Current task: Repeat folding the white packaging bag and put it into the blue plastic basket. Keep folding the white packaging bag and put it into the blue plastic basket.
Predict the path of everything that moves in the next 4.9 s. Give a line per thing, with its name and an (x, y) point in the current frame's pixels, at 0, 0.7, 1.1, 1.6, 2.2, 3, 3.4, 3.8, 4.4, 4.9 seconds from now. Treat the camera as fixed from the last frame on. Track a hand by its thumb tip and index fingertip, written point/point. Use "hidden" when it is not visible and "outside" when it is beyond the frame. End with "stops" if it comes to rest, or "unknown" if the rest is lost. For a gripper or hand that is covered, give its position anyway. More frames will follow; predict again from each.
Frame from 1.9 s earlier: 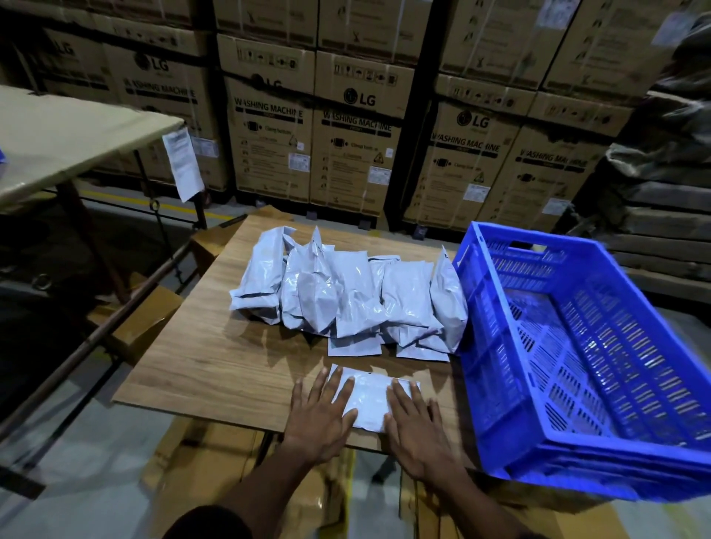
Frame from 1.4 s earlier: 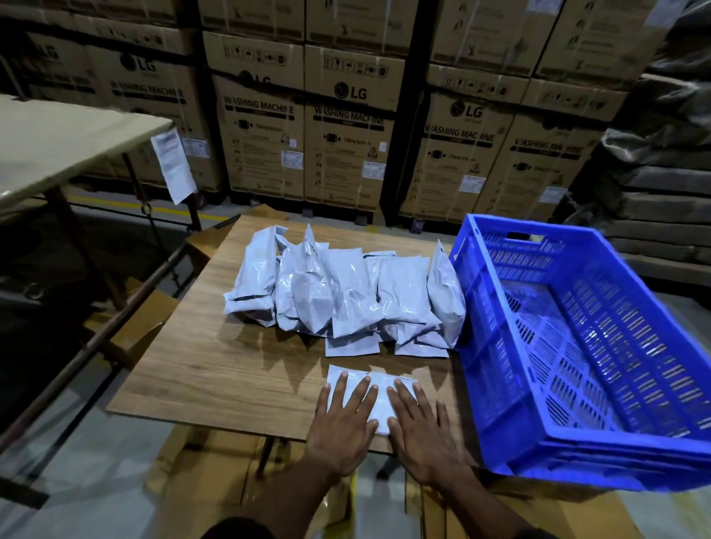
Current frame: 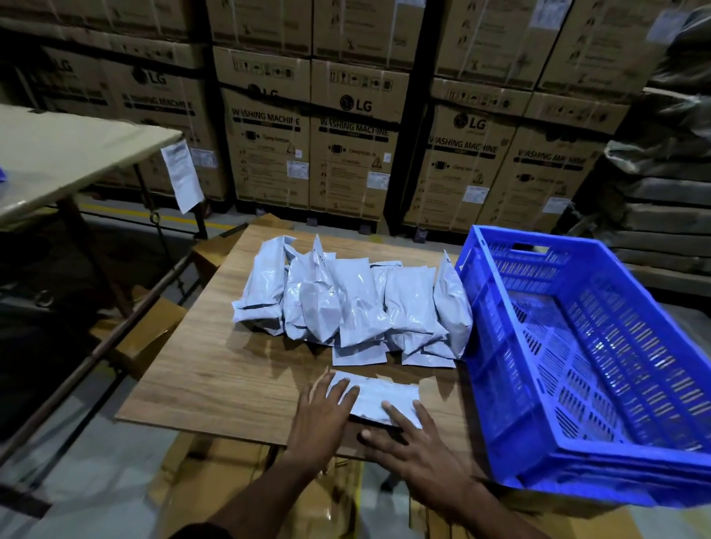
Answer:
white packaging bag: (375, 399) (376, 410) (372, 411) (379, 411) (376, 406) (481, 312) (592, 284) (542, 340) (512, 351) (514, 342)
left hand: (325, 439)/(345, 404) (353, 431)/(347, 407) (366, 438)/(359, 400) (367, 435)/(356, 406) (345, 415)/(358, 406) (387, 432)/(381, 402) (425, 432)/(415, 399) (438, 426)/(425, 397) stops
right hand: (402, 465)/(368, 448) (409, 405)/(392, 392) (389, 432)/(376, 399) (389, 454)/(388, 449) (389, 473)/(369, 455) (487, 330)/(477, 313) (597, 300)/(586, 281) (553, 347)/(535, 337) (513, 356)/(518, 315) (509, 333)/(521, 345)

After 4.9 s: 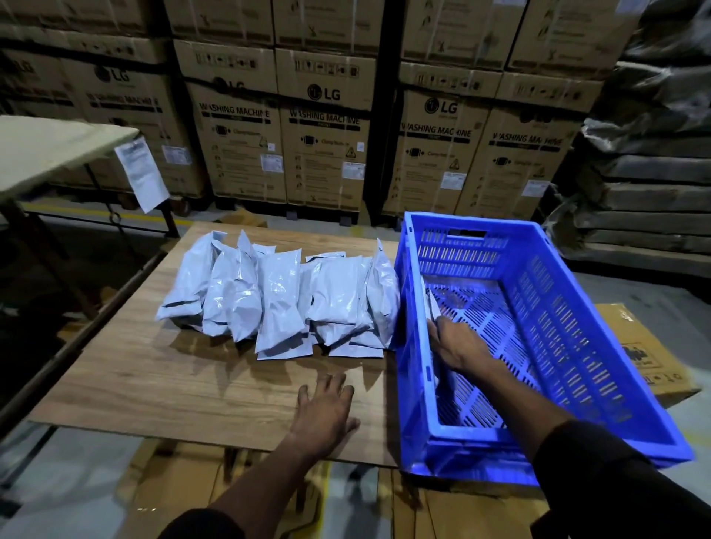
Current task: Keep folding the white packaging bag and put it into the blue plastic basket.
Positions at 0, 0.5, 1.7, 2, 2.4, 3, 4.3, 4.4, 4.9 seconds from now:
white packaging bag: (433, 330) (439, 344) hidden hidden hidden hidden hidden hidden hidden
white packaging bag: (281, 299) (281, 299) (276, 302) (287, 346) (289, 385) (287, 400) (293, 392) (297, 392) (289, 392)
white packaging bag: (244, 293) (244, 293) (244, 293) (244, 293) (244, 293) (244, 293) (296, 280) (295, 282) (287, 292)
left hand: (356, 417)/(348, 387) (341, 415)/(338, 386) (242, 434)/(242, 422) (242, 459)/(241, 397) (240, 463)/(243, 399) (254, 456)/(255, 402) (246, 411)/(265, 383) (250, 414)/(260, 396) (275, 399)/(279, 383)
right hand: (425, 321)/(443, 332) (447, 338)/(445, 340) (293, 342)/(285, 336) (308, 387)/(297, 365) (281, 398)/(302, 369) (291, 422)/(276, 392) (277, 269)/(307, 249) (278, 310)/(294, 300) (286, 394)/(293, 384)

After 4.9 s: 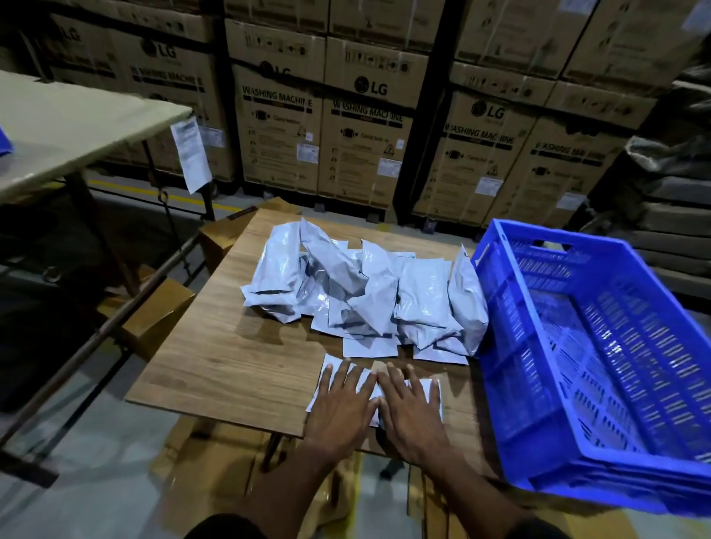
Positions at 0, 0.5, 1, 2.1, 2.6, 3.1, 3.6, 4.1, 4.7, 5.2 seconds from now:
white packaging bag: (375, 392) (374, 401) (376, 403) (372, 416) (371, 412) (371, 411) (371, 415) (372, 412) (372, 411) (357, 397)
left hand: (372, 399)/(369, 382) (367, 405)/(360, 381) (366, 407)/(358, 384) (347, 421)/(341, 394) (348, 424)/(343, 395) (347, 420)/(338, 395) (355, 420)/(345, 394) (357, 427)/(348, 397) (358, 422)/(346, 394) (314, 436)/(335, 397)
right hand: (385, 395)/(383, 384) (378, 412)/(379, 390) (380, 406)/(380, 390) (359, 419)/(358, 394) (384, 432)/(390, 403) (362, 426)/(360, 401) (365, 424)/(366, 395) (375, 427)/(385, 391) (369, 443)/(373, 401) (383, 430)/(377, 413)

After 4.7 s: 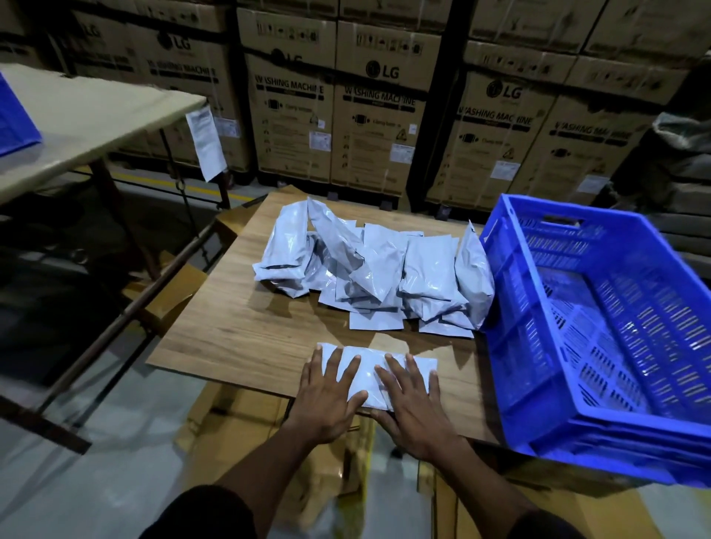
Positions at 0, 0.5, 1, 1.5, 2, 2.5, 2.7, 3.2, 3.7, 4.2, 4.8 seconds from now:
white packaging bag: (375, 378) (361, 364) (361, 340) (380, 369) (374, 381) (373, 382) (373, 382) (376, 384) (374, 382) (370, 380) (375, 375)
left hand: (362, 387)/(351, 364) (320, 401)/(340, 365) (337, 364)/(330, 323) (358, 387)/(351, 374) (356, 385)/(350, 368) (356, 390)/(352, 360) (354, 392)/(350, 361) (350, 394)/(343, 362) (352, 397)/(352, 361) (355, 401)/(355, 368) (360, 386)/(358, 351)
right hand: (372, 406)/(377, 369) (385, 394)/(380, 379) (385, 369)/(375, 364) (385, 361)/(381, 341) (365, 383)/(360, 355) (370, 395)/(384, 358) (383, 397)/(394, 360) (359, 385)/(358, 359) (361, 389)/(363, 354) (368, 401)/(378, 359) (390, 439)/(368, 379)

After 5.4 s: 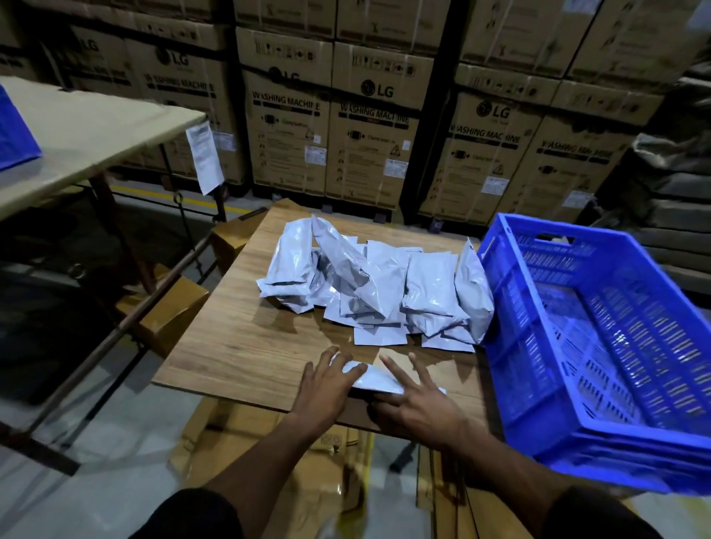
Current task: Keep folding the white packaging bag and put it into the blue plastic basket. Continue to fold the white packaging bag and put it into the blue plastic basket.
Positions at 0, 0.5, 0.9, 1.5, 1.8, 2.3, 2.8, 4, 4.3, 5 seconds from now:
white packaging bag: (383, 380) (467, 314) (629, 251) (599, 342) (587, 340) (583, 341) (557, 339) (570, 324) stops
white packaging bag: (383, 281) (383, 281) (383, 281) (383, 281) (383, 281) (383, 281) (383, 281) (383, 281) (414, 253) (398, 296)
left hand: (335, 384)/(363, 359) (397, 396)/(390, 362) (428, 402)/(418, 374) (445, 400)/(433, 373) (444, 400)/(432, 374) (444, 400)/(433, 373) (443, 400)/(432, 372) (372, 387)/(351, 358) (371, 387)/(354, 359) (360, 389)/(338, 357)
right hand: (398, 417)/(385, 415) (460, 326)/(447, 313) (606, 265)/(588, 249) (571, 354)/(553, 349) (554, 356)/(531, 321) (534, 318)/(544, 322) (515, 332)/(526, 323) (419, 289)/(418, 269) (392, 290)/(395, 266) (423, 362)/(424, 348)

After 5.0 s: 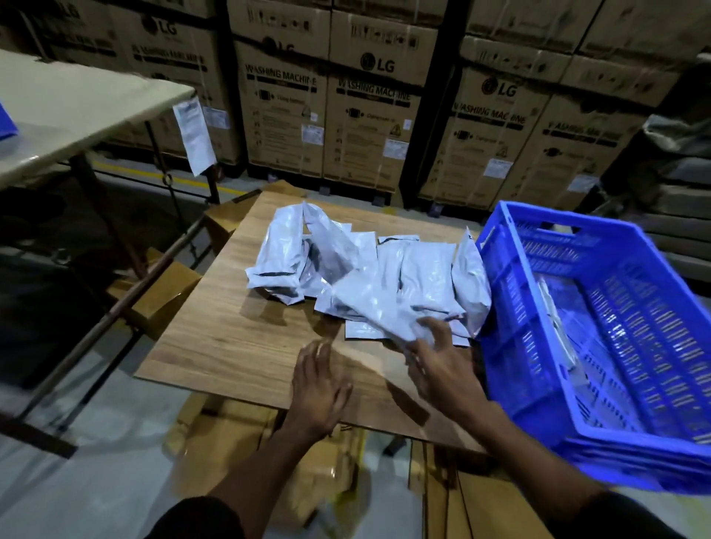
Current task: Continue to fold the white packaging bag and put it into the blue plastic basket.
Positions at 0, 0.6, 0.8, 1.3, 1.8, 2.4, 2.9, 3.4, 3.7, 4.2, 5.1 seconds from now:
white packaging bag: (381, 306) (378, 377) (382, 382) (382, 385) (378, 387) (378, 390) (377, 391) (384, 392) (382, 392) (378, 391) (378, 375)
left hand: (350, 385)/(328, 351) (374, 404)/(364, 358) (334, 400)/(360, 359) (373, 401)/(366, 362) (377, 390)/(366, 373) (376, 399)/(368, 375) (375, 400)/(370, 375) (374, 399)/(360, 368) (366, 396)/(358, 368) (367, 396)/(354, 372) (364, 412)/(362, 377)
right hand: (415, 359)/(416, 346) (394, 417)/(399, 371) (422, 410)/(411, 357) (408, 410)/(415, 354) (389, 392)/(388, 378) (387, 400)/(387, 378) (386, 397)/(384, 370) (383, 393)/(384, 362) (391, 399)/(398, 366) (394, 401)/(405, 368) (400, 401)/(398, 392)

